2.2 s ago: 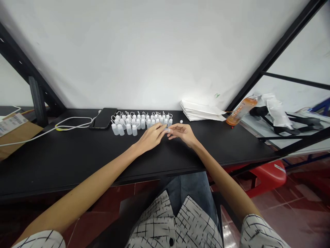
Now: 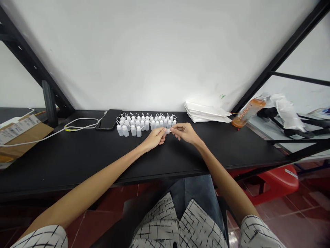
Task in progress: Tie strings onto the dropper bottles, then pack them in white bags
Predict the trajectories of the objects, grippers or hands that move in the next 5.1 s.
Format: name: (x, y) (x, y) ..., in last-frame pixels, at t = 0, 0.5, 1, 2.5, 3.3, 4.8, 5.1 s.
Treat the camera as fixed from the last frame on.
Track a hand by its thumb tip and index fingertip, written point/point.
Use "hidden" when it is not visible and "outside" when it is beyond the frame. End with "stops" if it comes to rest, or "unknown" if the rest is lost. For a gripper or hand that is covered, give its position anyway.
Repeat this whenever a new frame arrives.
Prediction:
short white string: hidden hidden hidden hidden (194, 132) (174, 132) (173, 131)
left hand: (170, 128)/(166, 135) (170, 129)/(166, 136) (169, 129)/(166, 136) (170, 133)/(173, 132) (168, 136)/(171, 127) (170, 134)/(170, 137) (170, 134)/(169, 137)
right hand: (170, 131)/(170, 132) (171, 128)/(172, 129) (171, 130)/(171, 130) (171, 133)/(172, 136) (193, 128)/(192, 129) (177, 131)/(175, 130) (176, 131)/(175, 130)

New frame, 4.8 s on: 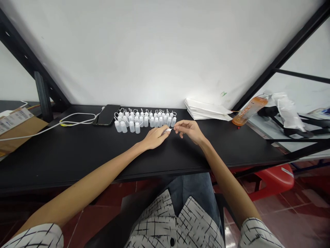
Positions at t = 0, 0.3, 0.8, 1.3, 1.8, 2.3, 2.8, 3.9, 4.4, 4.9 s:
right hand: (176, 128)/(175, 127) (176, 128)/(174, 127) (175, 129)/(174, 128) (175, 128)/(174, 127) (176, 127)/(175, 126) (175, 130)/(174, 127) (175, 130)/(173, 126) (174, 128)/(173, 126) (173, 128)/(171, 121) (173, 128)/(168, 123)

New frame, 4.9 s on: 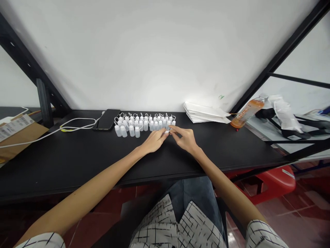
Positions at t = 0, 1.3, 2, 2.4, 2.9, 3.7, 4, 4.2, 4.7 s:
small translucent dropper bottle: (164, 134) (162, 132) (143, 132) stops
white dropper cap: (167, 132) (165, 125) (144, 127) hidden hidden hidden hidden hidden hidden
short white string: (170, 129) (166, 121) hidden hidden hidden hidden hidden hidden hidden
white paper bag: (206, 111) (206, 111) (206, 111) (206, 111) (203, 109) (208, 109) (208, 106) (208, 108) (179, 146)
left hand: (168, 133)/(166, 138) (163, 125)/(162, 129) (121, 97)/(130, 103) (127, 100)/(135, 107) (167, 133)/(162, 140) (169, 138)/(163, 144) (169, 139)/(164, 141) (169, 138)/(163, 142) (150, 132)/(147, 142)
right hand: (173, 132)/(167, 127) (165, 122)/(167, 124) (144, 122)/(145, 126) (144, 120)/(146, 124) (201, 111)/(198, 104) (205, 114)/(202, 115) (204, 112)/(201, 114) (208, 108)/(204, 109) (180, 148)/(174, 148)

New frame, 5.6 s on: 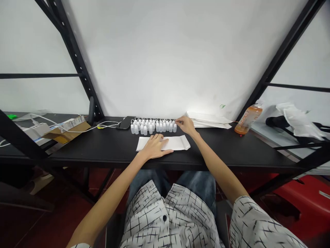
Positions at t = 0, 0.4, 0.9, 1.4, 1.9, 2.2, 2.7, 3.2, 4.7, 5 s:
white paper bag: (166, 143) (166, 143) (167, 140) (159, 139) stops
small translucent dropper bottle: (175, 127) (181, 128) (180, 137) hidden hidden hidden hidden hidden hidden hidden
small translucent dropper bottle: (171, 127) (171, 127) (171, 127) (171, 127) (178, 126) (176, 134) hidden hidden hidden hidden
small translucent dropper bottle: hidden hidden hidden hidden (173, 124) (173, 124) (173, 124) (172, 125) (173, 136) hidden
left hand: (172, 150)/(169, 141) (171, 147)/(170, 139) (169, 142)/(167, 136) (163, 142)/(162, 137) (163, 142)/(162, 136) (163, 141)/(161, 136) (161, 141)/(160, 135) (162, 142)/(161, 136) (162, 140)/(161, 136) (162, 134)/(162, 132)
right hand: (177, 122)/(175, 122) (185, 122)/(186, 123) (181, 138)/(181, 138) (174, 119)/(176, 120) (182, 122)/(182, 123) (181, 131)/(181, 131) (174, 131)/(174, 132) (170, 121)/(168, 122) (172, 138)/(172, 138) (177, 129)/(178, 136)

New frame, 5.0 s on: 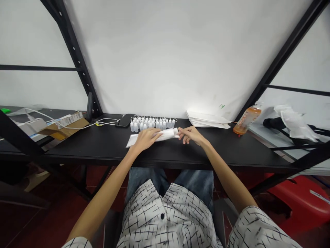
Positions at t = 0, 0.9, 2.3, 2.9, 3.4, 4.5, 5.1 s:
white paper bag: (159, 136) (161, 121) (162, 117) stops
white paper bag: (208, 118) (208, 118) (209, 119) (209, 120) (211, 121) (206, 117) (152, 145)
left hand: (162, 132)/(162, 131) (162, 130)/(160, 118) (150, 127)/(150, 128) (151, 126)/(151, 129) (150, 126)/(150, 129) (144, 133)/(142, 138) (153, 130)/(153, 135)
right hand: (177, 128)/(178, 135) (180, 109)/(181, 111) (202, 122)/(201, 120) (206, 120)/(204, 119) (197, 121)/(202, 118) (207, 114)/(204, 113) (159, 143)/(158, 142)

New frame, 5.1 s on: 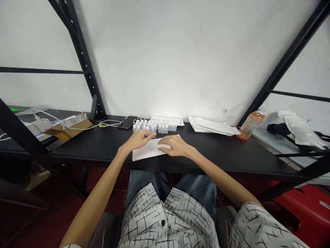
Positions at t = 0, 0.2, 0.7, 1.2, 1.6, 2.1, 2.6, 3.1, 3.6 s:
white paper bag: (155, 148) (161, 146) (163, 146) (157, 141) (152, 144) stops
small translucent dropper bottle: (166, 129) (166, 129) (167, 129) (181, 134) (171, 141) hidden hidden hidden hidden
small translucent dropper bottle: (175, 127) (175, 127) (175, 127) (175, 127) (175, 127) (174, 127) (180, 129) (173, 139) hidden
left hand: (156, 133)/(155, 138) (163, 148)/(162, 141) (172, 155)/(171, 142) (168, 143)/(164, 136) (164, 147)/(160, 140) stops
right hand: (161, 146)/(160, 146) (170, 126)/(168, 127) (171, 123)/(168, 124) (185, 131)/(186, 131) (172, 140)/(170, 140) (177, 122)/(175, 120) (184, 126)/(185, 126) (176, 139)/(174, 138) (172, 133)/(170, 134)

